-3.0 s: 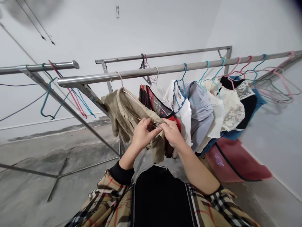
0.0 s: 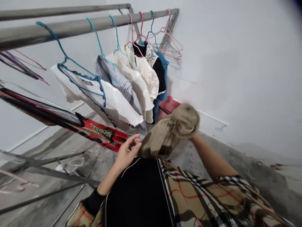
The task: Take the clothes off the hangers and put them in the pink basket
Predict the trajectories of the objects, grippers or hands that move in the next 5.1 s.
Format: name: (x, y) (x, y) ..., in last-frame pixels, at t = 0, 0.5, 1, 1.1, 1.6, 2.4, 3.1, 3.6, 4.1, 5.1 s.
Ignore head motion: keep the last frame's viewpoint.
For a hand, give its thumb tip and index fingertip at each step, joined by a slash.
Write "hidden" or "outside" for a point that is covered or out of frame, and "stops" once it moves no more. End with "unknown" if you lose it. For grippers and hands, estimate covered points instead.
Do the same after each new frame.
red patterned top: (78, 125) (78, 125) (78, 125) (88, 132) (68, 132) (87, 136) (119, 149) (130, 152) (142, 142) hidden
grayish white hanger: (33, 98) (33, 98) (33, 98) (33, 98) (46, 109) (40, 122) (39, 109) stops
left hand: (141, 143)/(140, 135) (137, 143)/(136, 136) (98, 136)/(71, 128) (100, 131)/(80, 123) (105, 140)/(105, 141) (84, 147)/(84, 146) (99, 143)/(69, 137) unknown

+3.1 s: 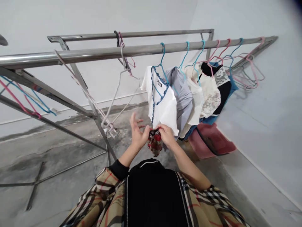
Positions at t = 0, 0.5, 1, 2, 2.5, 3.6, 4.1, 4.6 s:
red patterned top: (155, 141) (168, 149) (176, 148) hidden hidden hidden hidden hidden
white top with blue trim: (161, 102) (161, 102) (161, 102) (161, 102) (165, 103) (161, 109) (167, 136) (180, 158)
dark teal hanger: (160, 73) (160, 73) (160, 73) (160, 73) (160, 73) (162, 83) (154, 84) (159, 83)
right hand: (160, 130)/(155, 130) (171, 135)/(166, 136) (176, 158)/(172, 151) unknown

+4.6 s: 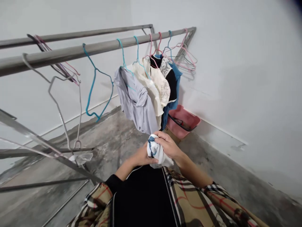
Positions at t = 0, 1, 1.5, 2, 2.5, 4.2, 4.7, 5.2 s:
white top with blue trim: (158, 151) (197, 121) (181, 121) (181, 121) (181, 121) hidden hidden hidden
lavender shirt: (136, 101) (136, 101) (136, 101) (138, 103) (126, 98) (217, 71) (193, 99) (187, 107)
turquoise hanger: (125, 66) (125, 66) (125, 66) (125, 66) (130, 83) hidden (133, 81) (130, 78)
left hand: (156, 161)/(157, 143) (166, 138)/(165, 132) (146, 109)/(135, 102) (148, 94)/(144, 96) (145, 112)/(145, 105) unknown
right hand: (153, 140)/(151, 140) (199, 118)/(201, 118) (175, 122)/(174, 120) (157, 109)/(153, 106) (140, 101)/(139, 99) (231, 59)/(227, 59) (193, 100)/(193, 101) (175, 130)/(171, 130)

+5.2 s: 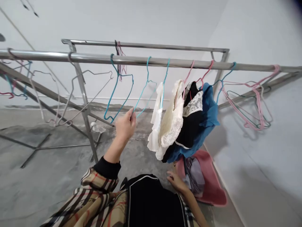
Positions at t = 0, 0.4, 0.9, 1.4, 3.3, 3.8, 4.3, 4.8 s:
plain cream top: (156, 123) (156, 123) (156, 123) (153, 120) hidden (219, 185) (216, 171) (187, 183)
dark teal hanger: (119, 95) (105, 92) (115, 92) stops
turquoise hanger: (145, 95) (118, 94) (119, 100) stops
turquoise hanger: (164, 88) (164, 88) (164, 88) (162, 93) (138, 98) (157, 92) stops
left hand: (133, 114)/(132, 109) (110, 113)/(107, 104) (142, 135)/(141, 122) (164, 125)/(156, 124) (138, 127)/(134, 116) (152, 137)/(147, 116) (178, 166)/(186, 148) (203, 121)/(191, 99)
right hand: (168, 177)/(166, 173) (166, 173)/(164, 169) (159, 148)/(157, 142) (157, 129)/(158, 128) unknown

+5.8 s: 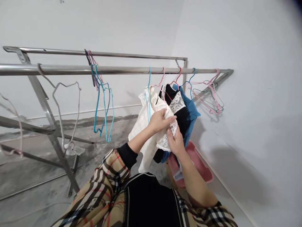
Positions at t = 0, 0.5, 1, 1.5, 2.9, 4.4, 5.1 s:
cream top with lace sleeves: (153, 126) (159, 125) (169, 133) (168, 135) (159, 127) (151, 121) (159, 124)
pink hanger: (161, 90) (161, 90) (164, 98) (165, 87) hidden (156, 96) (155, 106)
left hand: (175, 117)/(167, 119) (172, 117)/(168, 113) (159, 106)/(151, 100) (149, 93)/(151, 94) unknown
right hand: (168, 129)/(170, 119) (172, 129)/(172, 119) (201, 117)/(195, 118) (208, 111)/(203, 118) (173, 130)/(171, 127) (169, 136)/(170, 130) (170, 134)/(168, 133)

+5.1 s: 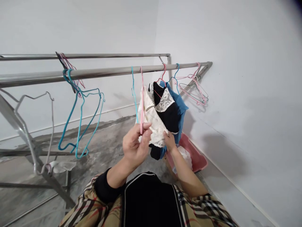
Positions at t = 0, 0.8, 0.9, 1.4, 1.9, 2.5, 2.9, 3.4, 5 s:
cream top with lace sleeves: (152, 123) (187, 171) (199, 169) (206, 146) (186, 156) stops
black blouse with lace collar: (168, 110) (168, 110) (168, 110) (168, 110) (168, 110) (165, 115) (165, 113) (161, 114) (165, 114)
pink hanger: (142, 107) (140, 103) (143, 104) (147, 105) (154, 108) stops
left hand: (147, 132)/(150, 124) (141, 127)/(136, 118) (143, 127)/(133, 115) (143, 129)/(133, 114) (185, 154)/(194, 145) (174, 112)/(163, 101) (171, 110)/(162, 103) (177, 113)/(168, 103) (186, 113)/(181, 114)
right hand: (163, 131)/(162, 130) (200, 144)/(199, 146) (215, 141)/(214, 143) (226, 133)/(224, 135) (184, 113)/(185, 107) (178, 106)/(174, 105) (177, 105)/(174, 106) (175, 107)/(171, 109) unknown

